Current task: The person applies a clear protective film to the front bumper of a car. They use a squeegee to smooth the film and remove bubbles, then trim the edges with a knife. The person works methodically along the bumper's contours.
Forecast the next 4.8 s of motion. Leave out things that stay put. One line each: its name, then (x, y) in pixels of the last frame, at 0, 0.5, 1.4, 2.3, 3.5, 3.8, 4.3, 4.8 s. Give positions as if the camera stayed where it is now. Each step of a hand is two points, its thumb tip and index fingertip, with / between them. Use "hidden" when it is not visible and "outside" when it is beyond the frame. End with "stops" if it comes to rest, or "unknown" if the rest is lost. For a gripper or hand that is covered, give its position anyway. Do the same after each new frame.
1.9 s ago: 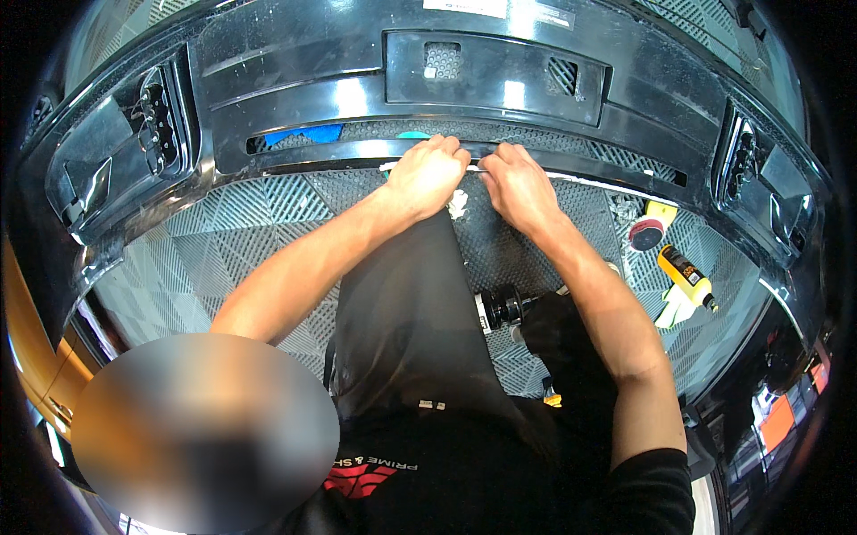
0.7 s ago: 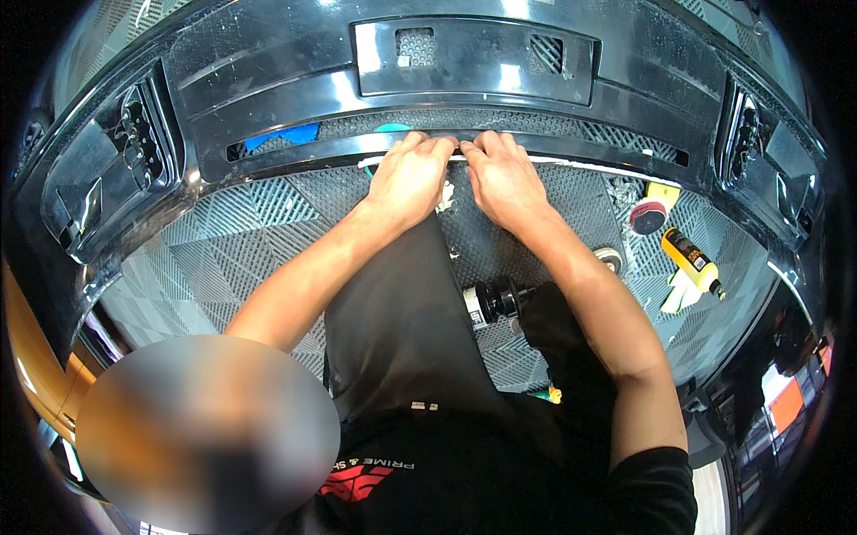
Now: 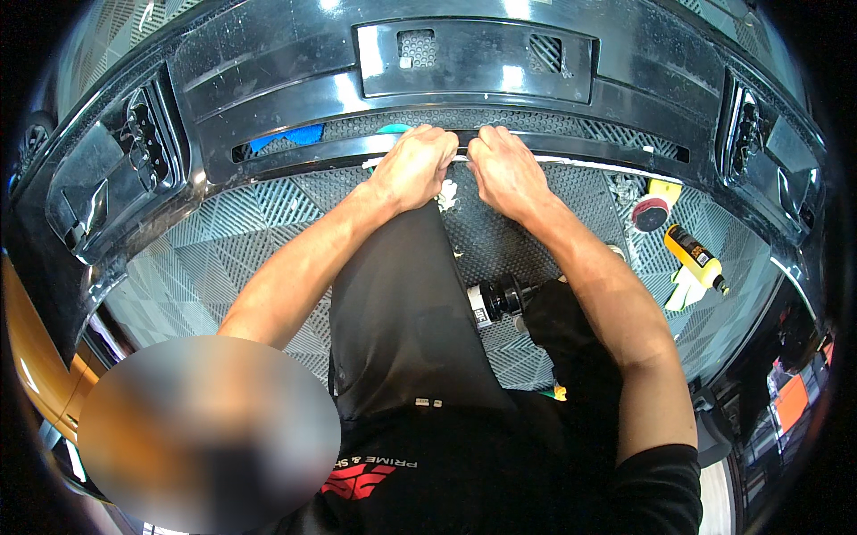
white adhesive tape strip: (461, 158) (450, 159) (455, 159) (456, 165) (466, 162) (465, 164) (487, 163) (481, 163)
left hand: (440, 162)/(437, 159) (437, 172)/(443, 147) (431, 171)/(437, 151) (438, 177)/(445, 162) (448, 166)/(444, 163) (448, 169)/(445, 164) (463, 173)/(462, 168) (464, 167)/(462, 166)
right hand: (479, 165)/(479, 160) (466, 168)/(459, 155) (460, 166)/(455, 147) (464, 173)/(459, 159) (484, 175)/(476, 159) (489, 177)/(486, 170) (494, 171)/(489, 151) (496, 173)/(496, 167)

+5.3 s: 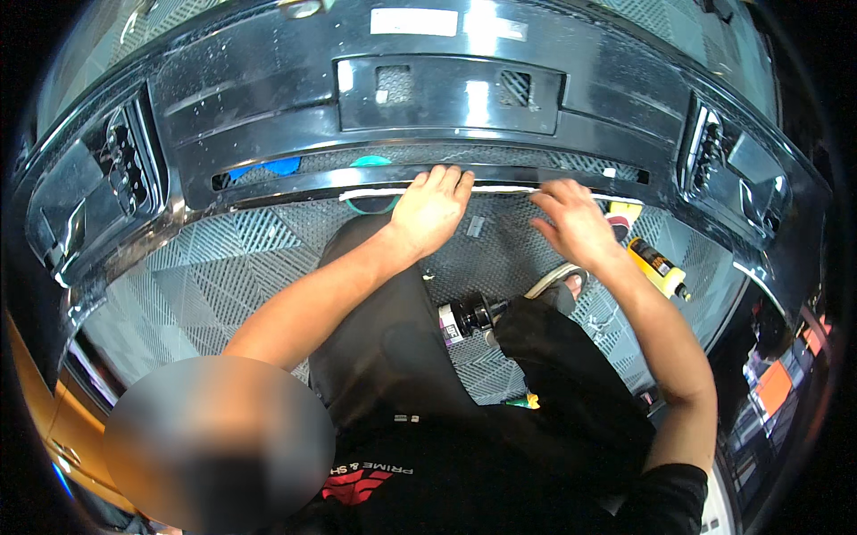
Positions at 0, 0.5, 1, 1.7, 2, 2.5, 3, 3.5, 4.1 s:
white adhesive tape strip: (501, 190) (513, 188) (468, 180) (465, 184) (466, 184) (480, 182) (430, 188) (433, 189) (440, 190)
left hand: (450, 206)/(463, 178) (436, 200)/(435, 184) (416, 187)/(416, 183) (417, 205)/(417, 183) (419, 193)/(414, 188) (439, 179)/(432, 176) (421, 199)/(436, 173) (426, 196)/(438, 178) (436, 197)/(436, 189)
right hand: (538, 225)/(536, 200) (587, 252)/(590, 236) (489, 196)/(490, 173) (484, 201)/(490, 182) (487, 207)/(494, 180) (480, 212)/(494, 165) (442, 202)/(437, 177) (443, 196)/(447, 190) (447, 199)/(450, 187)

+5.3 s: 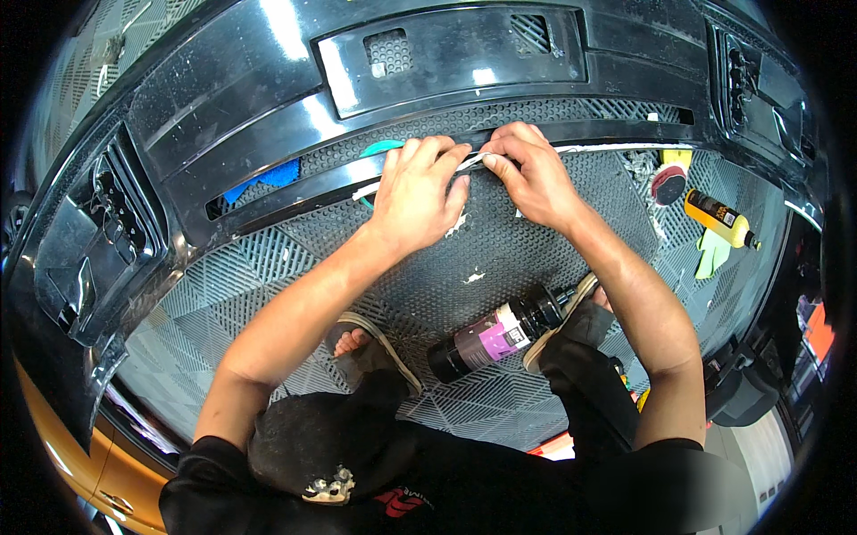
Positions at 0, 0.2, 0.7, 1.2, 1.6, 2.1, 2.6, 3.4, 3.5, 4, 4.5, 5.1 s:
white adhesive tape strip: (474, 159) (473, 162) (468, 166) (459, 165) (444, 172) (442, 173) (454, 170) (444, 173) stops
left hand: (464, 176)/(466, 151) (459, 180)/(462, 162) (458, 173)/(454, 165) (431, 185)/(432, 160) (432, 184)/(436, 168) (435, 181)/(432, 174) (437, 187)/(438, 168) (438, 181)/(433, 173) (438, 182)/(434, 173) (434, 187)/(432, 178) (435, 183)/(432, 174) (429, 196)/(426, 161)
right hand: (487, 162)/(487, 154) (488, 165)/(485, 155) (462, 181)/(460, 162) (454, 178)/(455, 162) (450, 182)/(446, 170) (449, 178)/(453, 173) (455, 178)/(450, 162) (452, 182)/(454, 174) (453, 182)/(455, 175) (448, 192)/(438, 162) (448, 182)/(447, 172) (462, 185)/(451, 157)

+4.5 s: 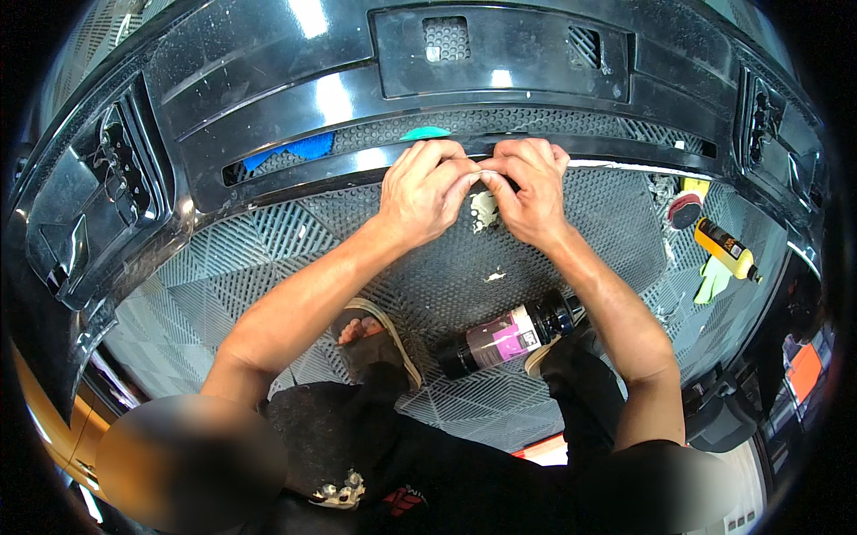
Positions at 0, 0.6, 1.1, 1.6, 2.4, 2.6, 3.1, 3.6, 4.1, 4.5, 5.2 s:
white adhesive tape strip: (479, 171) (484, 170) (488, 171) (445, 169) (454, 171) (461, 169) (458, 170) (461, 172) (447, 170) stops
left hand: (472, 177)/(471, 167) (464, 189)/(467, 154) (469, 177)/(466, 168) (439, 184)/(441, 150) (451, 181)/(452, 166) (450, 182)/(449, 168) (452, 183)/(454, 161) (453, 181)/(450, 169) (447, 183)/(447, 160) (443, 179)/(440, 178) (447, 182)/(442, 174)
right hand: (484, 178)/(484, 168) (496, 183)/(490, 154) (497, 181)/(499, 163) (459, 185)/(455, 156) (465, 180)/(466, 170) (468, 180)/(466, 161) (466, 177)/(468, 169) (469, 180)/(467, 168) (465, 181)/(460, 168) stops

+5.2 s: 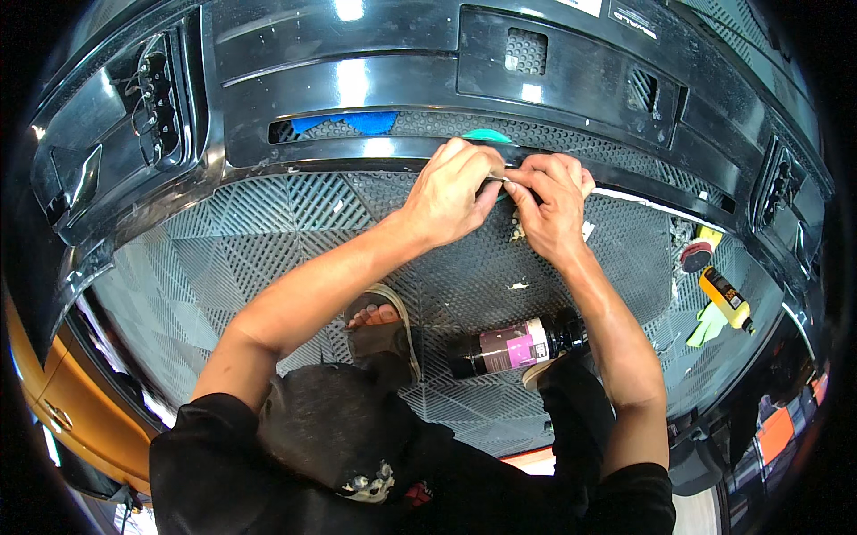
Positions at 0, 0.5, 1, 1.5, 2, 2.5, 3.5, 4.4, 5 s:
white adhesive tape strip: (501, 177) (502, 178) (506, 178) (502, 179) (508, 176) (486, 174) (491, 178) (481, 176) (472, 173)
left hand: (496, 186)/(496, 178) (495, 188)/(499, 173) (495, 188)/(493, 180) (493, 188)/(494, 172) (490, 184)/(486, 177) (484, 185)/(484, 171) (479, 181)/(457, 179) (470, 180)/(467, 175) (460, 187)/(473, 158)
right hand: (509, 188)/(508, 176) (508, 187)/(511, 179) (508, 190)/(507, 170) (511, 188)/(511, 181) (505, 191)/(506, 166) (501, 183)/(500, 175) (489, 188)/(489, 170) (489, 186)/(490, 174) (485, 182)/(485, 174)

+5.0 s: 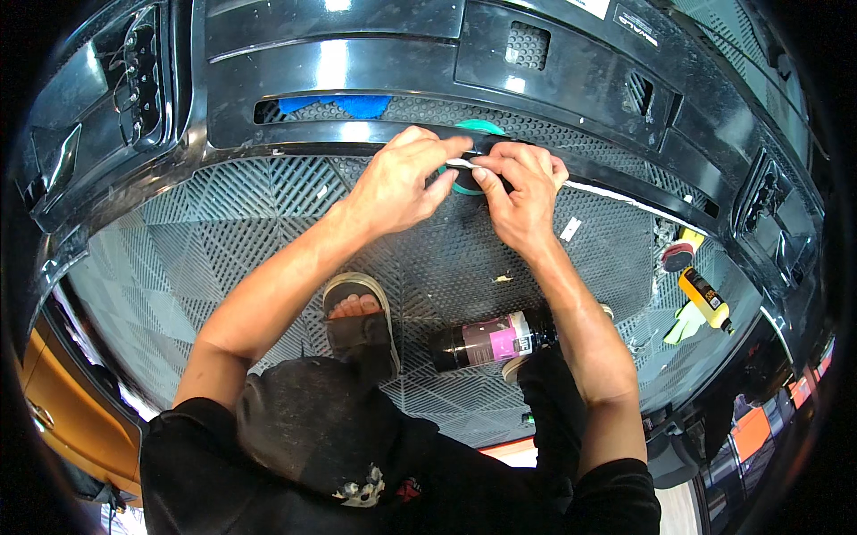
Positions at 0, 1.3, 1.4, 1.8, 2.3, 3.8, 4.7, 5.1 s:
white adhesive tape strip: (463, 163) (492, 168) (491, 168) (482, 171) (486, 175) (508, 173) (526, 193) (543, 173)
left hand: (450, 177)/(466, 148) (474, 178)/(472, 168) (475, 177)/(472, 167) (475, 183)/(471, 170) (478, 184)/(489, 155) (495, 183)/(504, 167) (480, 237)/(493, 220) (535, 194)/(532, 162)
right hand: (476, 173)/(476, 165) (490, 187)/(494, 140) (491, 185)/(491, 143) (489, 177)/(488, 165) (491, 183)/(493, 171) (511, 186)/(515, 176) (527, 216)/(533, 178) (540, 194)/(548, 161)

